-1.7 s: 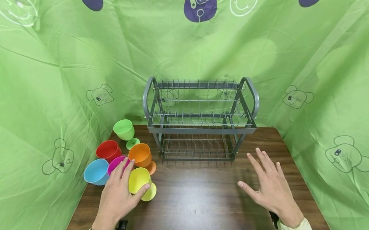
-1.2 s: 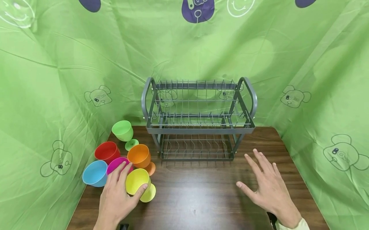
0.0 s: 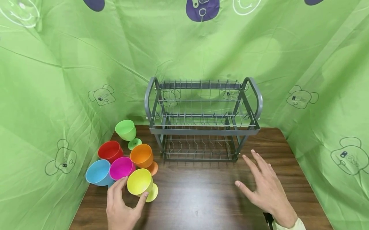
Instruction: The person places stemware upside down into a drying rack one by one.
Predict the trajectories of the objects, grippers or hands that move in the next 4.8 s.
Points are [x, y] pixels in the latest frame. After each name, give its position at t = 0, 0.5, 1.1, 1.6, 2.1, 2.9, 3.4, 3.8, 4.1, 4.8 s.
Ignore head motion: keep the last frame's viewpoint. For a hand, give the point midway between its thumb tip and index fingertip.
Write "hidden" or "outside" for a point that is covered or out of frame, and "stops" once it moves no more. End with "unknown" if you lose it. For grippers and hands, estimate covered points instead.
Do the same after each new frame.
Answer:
yellow plastic goblet: [141, 183] [141, 183] [142, 184] [146, 183] [156, 181] [172, 185] [187, 191] [193, 195] [193, 194] [191, 185]
left hand: [134, 187] [136, 187] [138, 189] [143, 188] [153, 184] [171, 188] [185, 195] [192, 197] [193, 198] [186, 190]
right hand: [240, 171] [241, 172] [239, 172] [234, 173] [229, 177] [212, 185] [201, 195] [198, 199] [200, 198] [203, 189]

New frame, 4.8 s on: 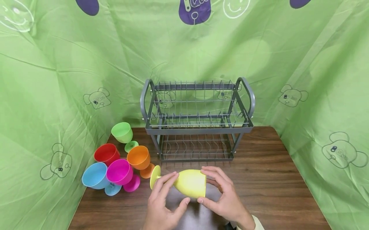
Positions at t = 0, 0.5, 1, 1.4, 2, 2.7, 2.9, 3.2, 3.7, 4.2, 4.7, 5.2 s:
yellow plastic goblet: [187, 183] [186, 175] [185, 177] [184, 175] [186, 173] [182, 152] [182, 142] [191, 128] [211, 97] [226, 88] [230, 89] [233, 93]
left hand: [183, 188] [173, 186] [177, 183] [180, 179] [180, 176] [174, 157] [176, 145] [185, 129] [208, 97] [225, 87] [228, 88] [231, 93]
right hand: [199, 187] [202, 179] [201, 178] [201, 176] [202, 174] [222, 161] [227, 159] [233, 156] stops

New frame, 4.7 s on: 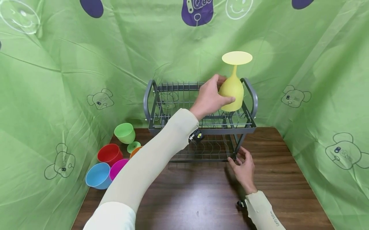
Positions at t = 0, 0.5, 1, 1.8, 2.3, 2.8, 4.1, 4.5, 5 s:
magenta plastic goblet: [118, 168] [118, 168] [118, 168] [118, 168] [118, 168] [118, 168] [118, 168] [142, 168] [145, 166]
left hand: [231, 88] [233, 94] [233, 93] [232, 89] [202, 116] [162, 143] [121, 181] [123, 178] [123, 178]

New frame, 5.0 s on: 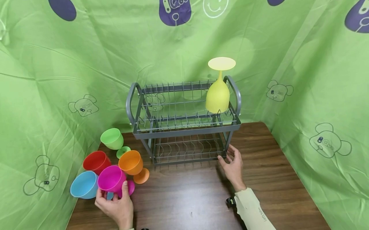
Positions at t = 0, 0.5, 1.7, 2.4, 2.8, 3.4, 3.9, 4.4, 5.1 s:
magenta plastic goblet: [113, 181] [107, 186] [129, 188] [172, 192] [179, 191] [181, 185] [177, 175] [173, 169] [173, 172]
left hand: [110, 185] [106, 190] [132, 188] [176, 191] [183, 190] [185, 187] [176, 179] [162, 178] [168, 174]
right hand: [223, 152] [223, 152] [214, 158] [197, 181] [192, 187] [193, 185] [194, 177] [195, 171] [195, 171]

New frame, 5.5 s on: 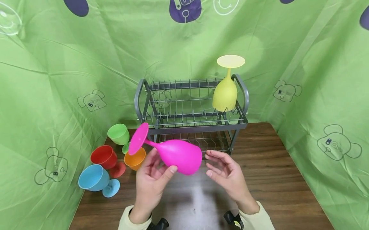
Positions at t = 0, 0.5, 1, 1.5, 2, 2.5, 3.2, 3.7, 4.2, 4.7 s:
magenta plastic goblet: [175, 154] [171, 121] [178, 88] [188, 85] [189, 92] stops
left hand: [168, 158] [163, 123] [173, 84] [185, 81] [187, 89] [188, 90] [182, 82] [142, 98] [118, 146] [124, 165]
right hand: [209, 164] [221, 156] [229, 152] stops

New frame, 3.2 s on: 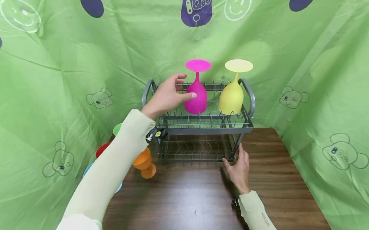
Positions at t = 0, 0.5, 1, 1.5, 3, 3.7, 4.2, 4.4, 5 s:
orange plastic goblet: [143, 160] [143, 160] [143, 160] [143, 160] [137, 161] [146, 164] [163, 172] [174, 177] [190, 187]
left hand: [190, 84] [152, 98] [126, 143] [130, 162] [138, 165] [145, 169] [164, 175] [175, 180] [191, 187]
right hand: [233, 152] [232, 153] [233, 153] [233, 153] [232, 154] [233, 155] [212, 165] [204, 173] [199, 184]

